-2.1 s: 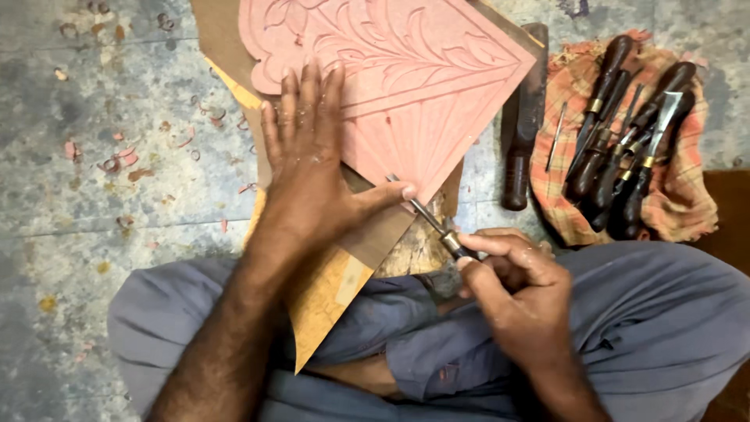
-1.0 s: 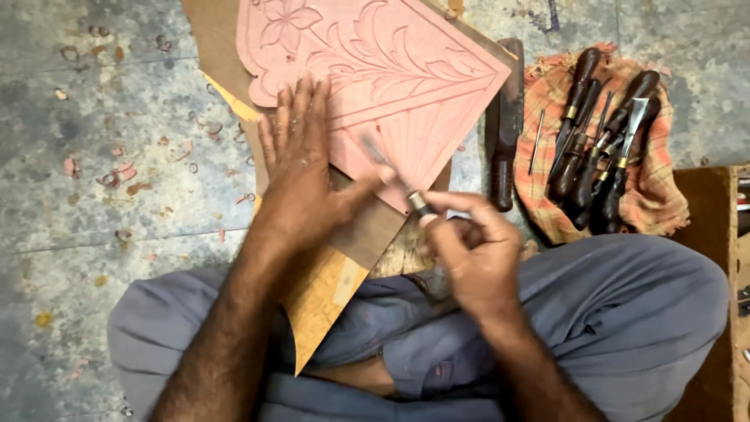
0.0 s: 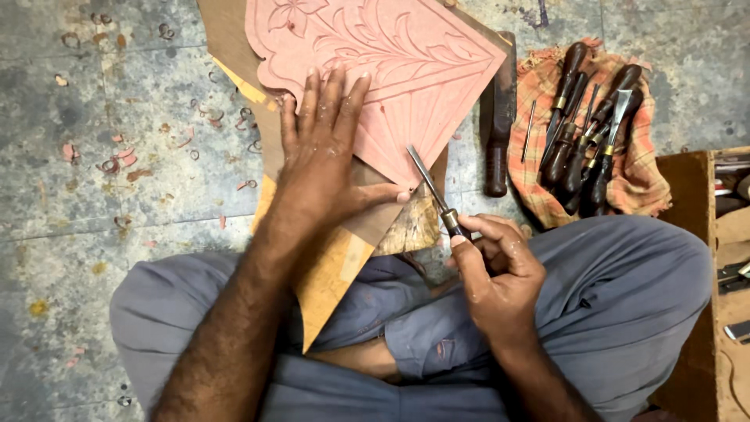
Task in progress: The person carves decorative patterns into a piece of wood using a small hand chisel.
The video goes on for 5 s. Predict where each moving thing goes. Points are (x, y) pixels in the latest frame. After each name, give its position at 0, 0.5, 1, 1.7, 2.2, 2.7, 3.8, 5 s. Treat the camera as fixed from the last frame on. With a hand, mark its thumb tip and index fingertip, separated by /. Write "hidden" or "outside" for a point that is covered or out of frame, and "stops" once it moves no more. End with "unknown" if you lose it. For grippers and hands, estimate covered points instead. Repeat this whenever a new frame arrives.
small hand chisel with dark handle and brass ferrule: (449, 217) (449, 228) (448, 232) (441, 215) (437, 201) (437, 200) (434, 191) (442, 196)
pink carved wooden panel on backing board: (375, 68) (375, 52) (379, 44) stops
left hand: (403, 206)/(363, 75) (431, 200)/(364, 68) (432, 195)/(362, 68) (423, 175)/(365, 68) (417, 157)/(359, 60) (422, 166)/(357, 58) (416, 156)/(354, 61) (423, 161)/(365, 44)
right hand: (459, 243)/(462, 221) (460, 251)/(463, 232) (457, 254)/(460, 234) (450, 234)/(452, 216) (442, 219)/(445, 201) (448, 221)/(452, 202) (441, 210)/(443, 192) (450, 216)/(455, 196)

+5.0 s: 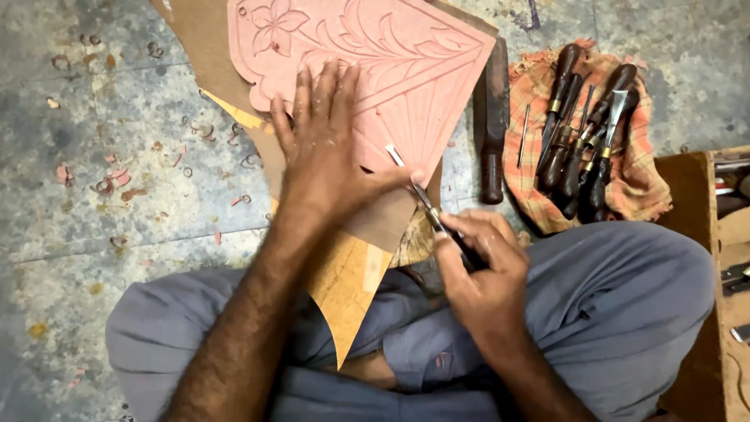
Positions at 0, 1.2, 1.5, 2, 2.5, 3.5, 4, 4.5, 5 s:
small hand chisel with dark handle and brass ferrule: (434, 218) (432, 211) (429, 202) (429, 201) (438, 213) (433, 205) (433, 201) (424, 192) (448, 187)
left hand: (413, 181)/(346, 67) (410, 169)/(343, 66) (406, 162)/(341, 67) (407, 160)/(345, 68) (411, 176)/(342, 65) (407, 166)/(337, 62) (409, 164)/(339, 62) (399, 150)/(342, 64) (362, 118)/(314, 51)
right hand: (443, 237)/(447, 218) (438, 227)/(440, 209) (438, 221)/(439, 202) (438, 222)/(439, 202) (448, 232)/(449, 213) (444, 222)/(446, 202) (445, 220)/(445, 200) (433, 211)/(434, 188) (463, 207)/(464, 186)

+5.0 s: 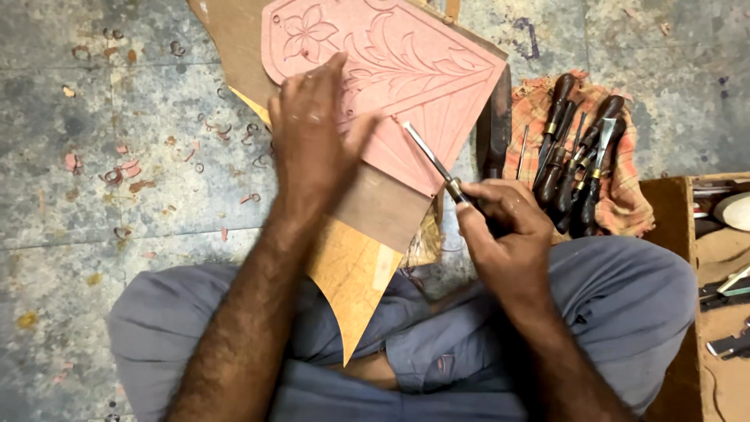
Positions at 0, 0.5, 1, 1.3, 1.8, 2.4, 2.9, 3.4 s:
small hand chisel with dark handle and brass ferrule: (452, 188) (444, 208) (454, 188) (453, 217) (453, 219) (450, 212) (453, 215) (441, 200)
left hand: (376, 120)/(338, 56) (410, 178)/(355, 68) (388, 147)/(348, 61) (386, 135)/(352, 68) (426, 188)/(366, 74) (425, 181)/(368, 75) (423, 184)/(367, 78) (414, 168)/(364, 75)
right hand: (466, 206)/(467, 188) (453, 226)/(455, 207) (461, 213)/(466, 190) (464, 239)/(468, 217) (462, 239)/(465, 217) (460, 234)/(463, 214) (463, 231)/(466, 213) (449, 217)/(453, 198)

